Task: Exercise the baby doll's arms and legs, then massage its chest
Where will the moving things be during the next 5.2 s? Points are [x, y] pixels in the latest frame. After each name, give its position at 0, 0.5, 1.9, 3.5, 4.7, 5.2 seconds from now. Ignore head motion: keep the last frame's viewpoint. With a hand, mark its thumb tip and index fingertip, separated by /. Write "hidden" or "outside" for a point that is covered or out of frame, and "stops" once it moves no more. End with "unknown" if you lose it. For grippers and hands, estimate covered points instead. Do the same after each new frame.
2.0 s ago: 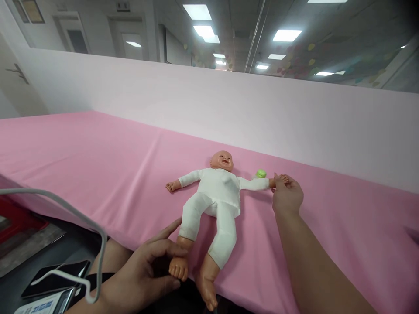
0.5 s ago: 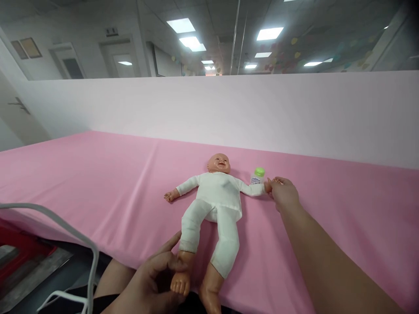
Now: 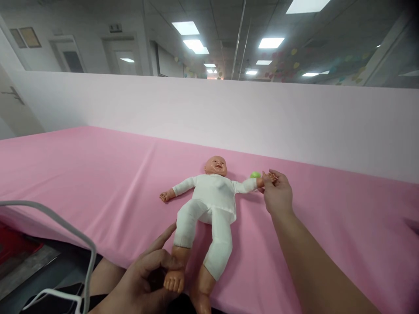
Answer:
left hand: [181, 290]/[179, 280] [200, 251]/[197, 244] [178, 276]/[179, 259] [169, 298]/[172, 287] [167, 200]/[164, 197] [168, 184]/[164, 183]
right hand: [262, 176]/[268, 172] [213, 200]/[202, 195] [269, 178]/[281, 176] unknown

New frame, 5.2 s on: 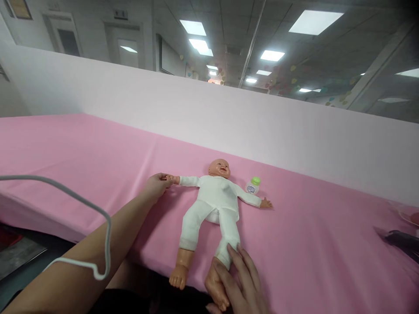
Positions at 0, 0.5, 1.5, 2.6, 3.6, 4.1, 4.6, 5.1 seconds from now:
left hand: [175, 181]/[171, 180] [178, 169]/[178, 173] [215, 189]/[215, 189] [175, 170]/[175, 171] [218, 192]/[222, 190] [214, 188]/[217, 184] unknown
right hand: [211, 295]/[215, 263] [216, 291]/[212, 263] [232, 209]/[233, 192] [234, 287]/[235, 257] [231, 229]/[228, 212] [229, 231]/[227, 212] [231, 286]/[232, 258] [229, 292]/[231, 269]

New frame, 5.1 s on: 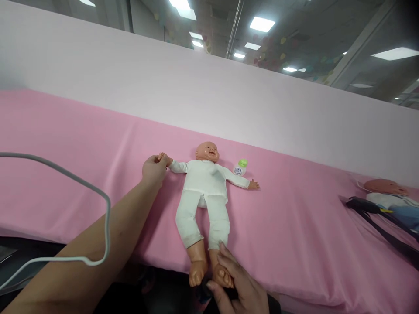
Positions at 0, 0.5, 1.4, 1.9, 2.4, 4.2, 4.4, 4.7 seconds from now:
left hand: [166, 156]/[166, 160] [192, 170]/[193, 165] [191, 169]/[193, 165] [161, 155]/[161, 160] [169, 156]/[168, 157] [158, 154]/[159, 158] [164, 154]/[164, 155] [196, 174]/[199, 169]
right hand: [216, 278]/[218, 256] [221, 241]/[224, 219] [218, 213]/[218, 196] unknown

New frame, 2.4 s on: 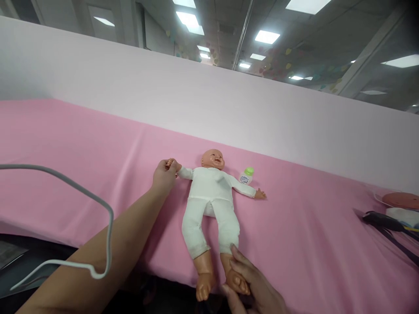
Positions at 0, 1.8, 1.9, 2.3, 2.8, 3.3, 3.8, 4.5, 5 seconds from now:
left hand: [176, 162]/[175, 164] [166, 160]/[166, 164] [172, 160]/[172, 162] [202, 181]/[205, 176] [205, 185]/[211, 182] [176, 161]/[175, 160] [172, 163]/[170, 165] [206, 186]/[211, 183] [191, 169]/[191, 164]

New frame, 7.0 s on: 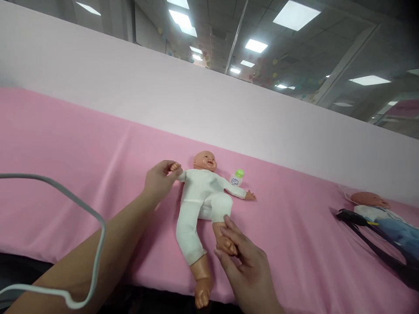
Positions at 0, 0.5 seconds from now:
left hand: [180, 171]/[179, 167] [163, 173]/[156, 162]
right hand: [222, 251]/[220, 227] [222, 298]/[217, 273]

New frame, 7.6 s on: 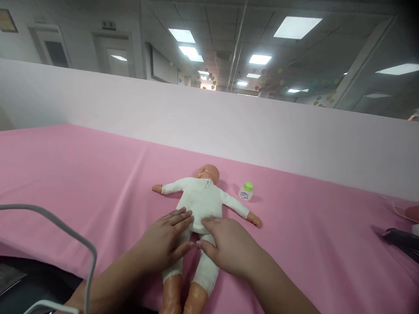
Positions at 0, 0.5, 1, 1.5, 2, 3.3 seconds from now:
left hand: [191, 244]/[195, 219] [205, 244]/[202, 209] [208, 238]/[205, 202] [214, 225]/[210, 195] [213, 218]/[208, 192] [206, 188]/[208, 180]
right hand: [201, 240]/[202, 235] [203, 225]/[204, 224] [200, 217]/[201, 209] [204, 212]/[210, 195] [209, 205]/[213, 193] [211, 192]/[214, 183]

